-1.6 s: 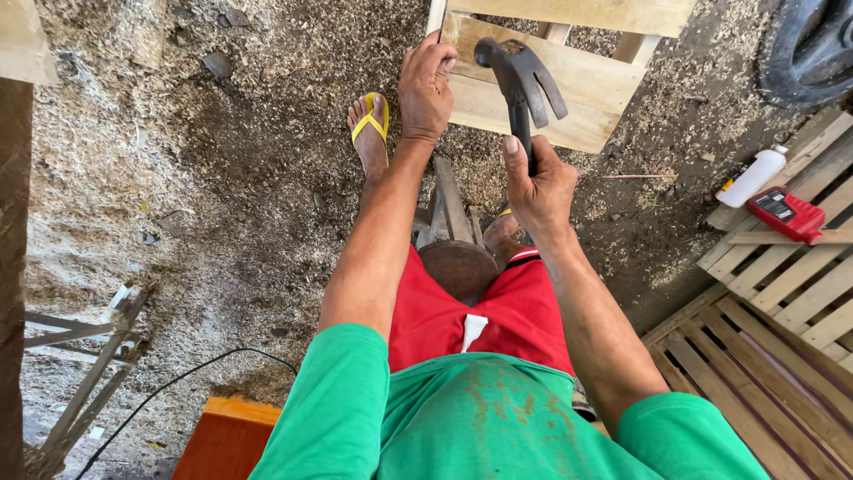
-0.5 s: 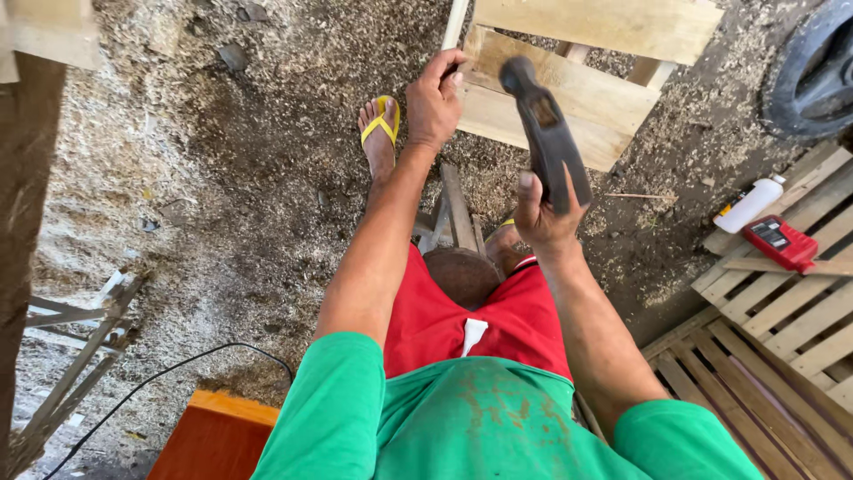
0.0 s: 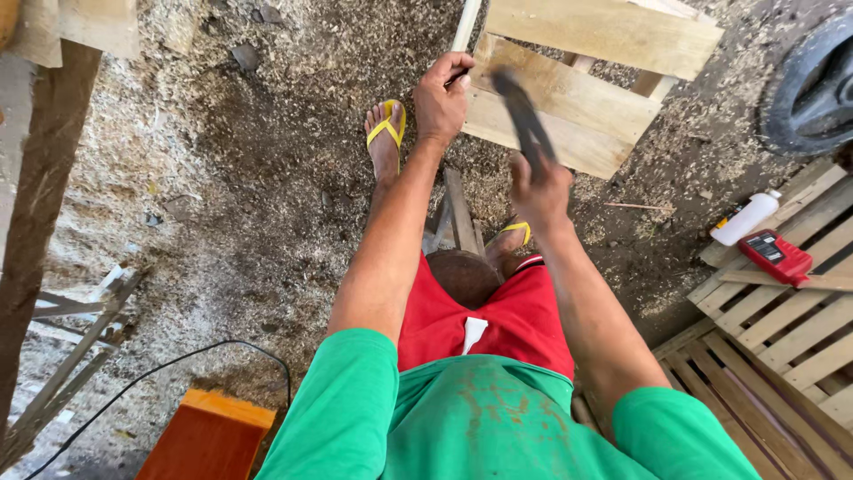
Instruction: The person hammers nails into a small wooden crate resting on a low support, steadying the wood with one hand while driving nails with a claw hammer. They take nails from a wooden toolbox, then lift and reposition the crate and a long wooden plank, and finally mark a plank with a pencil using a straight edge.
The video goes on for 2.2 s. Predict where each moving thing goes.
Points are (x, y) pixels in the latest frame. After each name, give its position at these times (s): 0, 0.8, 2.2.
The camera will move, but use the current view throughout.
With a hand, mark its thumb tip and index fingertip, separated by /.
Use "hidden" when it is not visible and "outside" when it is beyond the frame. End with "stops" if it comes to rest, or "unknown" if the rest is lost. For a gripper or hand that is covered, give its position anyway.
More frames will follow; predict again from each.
black claw hammer: (526, 123) (500, 116) (596, 168)
right hand: (512, 145)/(520, 154) (503, 138)/(522, 151) (591, 173)/(576, 206)

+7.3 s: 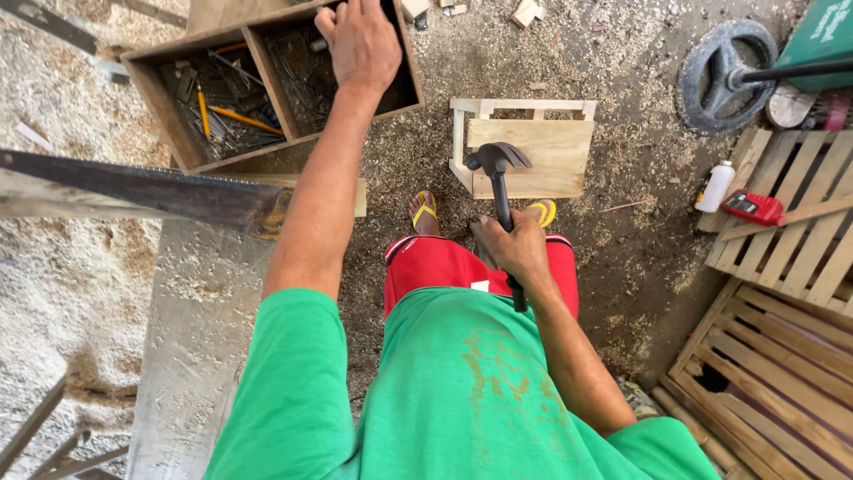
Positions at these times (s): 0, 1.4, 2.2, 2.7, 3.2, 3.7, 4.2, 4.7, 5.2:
black claw hammer: (501, 200) (521, 211) (645, 204) (617, 182) (627, 173) (605, 171) (604, 169) (638, 182) (631, 172)
left hand: (378, 0)/outside (383, 1)/(379, 2) (597, 156)/(599, 149) (607, 138)/(609, 136) (594, 141)/(596, 138) (595, 141)/(599, 137) (599, 139)/(603, 134) (601, 142)/(585, 109) (602, 143)/(588, 108)
right hand: (486, 219)/(495, 230) (506, 222)/(518, 238) (648, 209)/(634, 232) (618, 191)/(607, 209) (627, 184)/(619, 200) (605, 181)/(601, 196) (605, 181)/(598, 192) (637, 193)/(624, 209) (630, 187)/(619, 193)

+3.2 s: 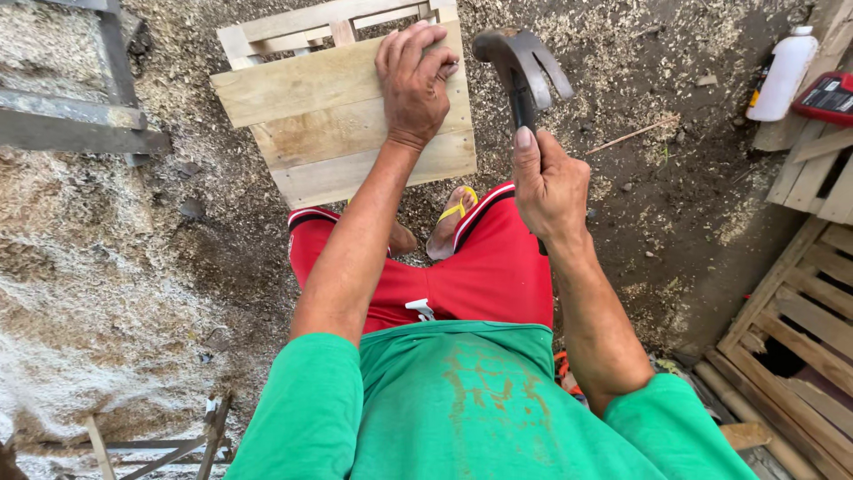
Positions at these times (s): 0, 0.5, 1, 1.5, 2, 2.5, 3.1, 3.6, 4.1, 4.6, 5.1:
black claw hammer: (524, 107) (495, 109) (495, 104) (553, 121) (534, 102) (562, 128) (524, 111) (499, 95) (521, 101) (481, 86) (215, 103)
left hand: (458, 50)/(459, 44) (460, 50)/(461, 40) (462, 45)/(464, 32) (477, 50)/outside (481, 50)/outside (482, 42)/outside (507, 79)/outside (496, 74)/outside (503, 68)/outside (452, 70)/outside outside
right hand: (522, 132)/(523, 163) (493, 130)/(503, 156) (496, 129)/(499, 149) (548, 149)/(537, 181) (526, 139)/(523, 148) (539, 168)/(524, 181) (509, 136)/(505, 143) (506, 127)/(513, 145) (508, 134)/(511, 141) (472, 104)/(498, 135) (203, 150)/(263, 172)

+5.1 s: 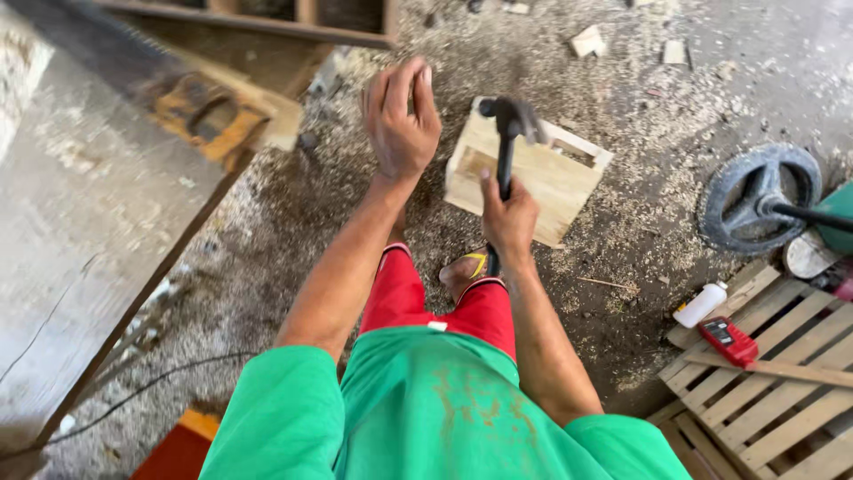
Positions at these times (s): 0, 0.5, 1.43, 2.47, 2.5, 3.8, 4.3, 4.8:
black claw hammer: (507, 160) (473, 110) (512, 194) (610, 249) (610, 247) (596, 218) (615, 227) (578, 230)
left hand: (425, 73)/(421, 63) outside (400, 4)/outside (611, 182)/(615, 179) (611, 182)/(615, 179) (593, 174)/(614, 164) (593, 174)/(617, 162) (603, 175)/(623, 161)
right hand: (488, 174)/(493, 197) (446, 121)/(446, 148) (489, 201)/(486, 221) (596, 255)/(592, 270) (596, 254)/(592, 269) (594, 232)/(587, 245) (601, 244)/(594, 250) (570, 244)/(567, 258)

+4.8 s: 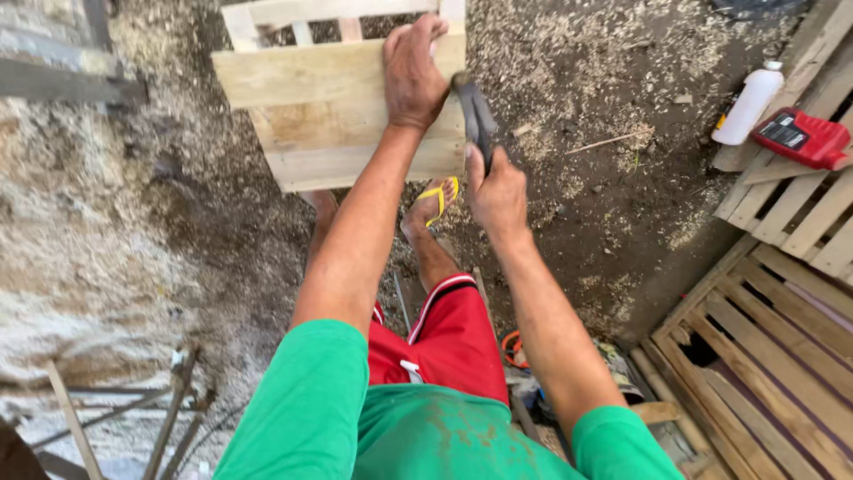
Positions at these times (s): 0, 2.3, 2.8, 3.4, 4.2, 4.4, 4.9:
black claw hammer: (476, 120) (224, 210) (230, 193) (274, 207) (436, 147) (425, 128) (400, 109)
small steel nail: hidden hidden hidden outside (341, 74) (345, 75) (350, 75)
right hand: (471, 150)/(483, 166) (192, 229)/(217, 254) (199, 218)/(231, 243) (248, 228)/(270, 254) (430, 167)/(430, 197) (429, 153)/(424, 183) (401, 141)/(418, 160)

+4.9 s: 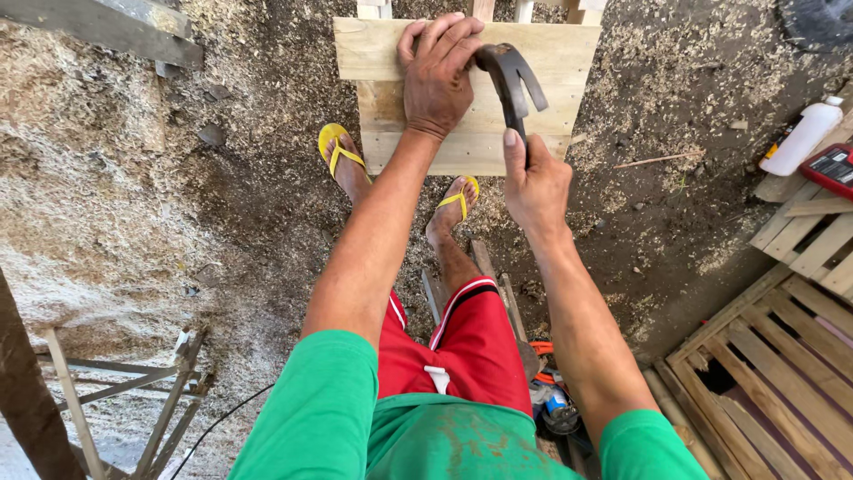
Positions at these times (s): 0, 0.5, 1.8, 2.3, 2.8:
black claw hammer: (513, 100) (523, 100) (507, 107) (463, 127) (288, 85)
left hand: (486, 38)/(492, 29) (486, 39)/(490, 18) (466, 29)/outside (376, 82)/(359, 36) outside
right hand: (513, 133)/(518, 155) (519, 139)/(519, 155) (504, 139)/(515, 160) (457, 144)/(470, 179) (272, 116)/(313, 172)

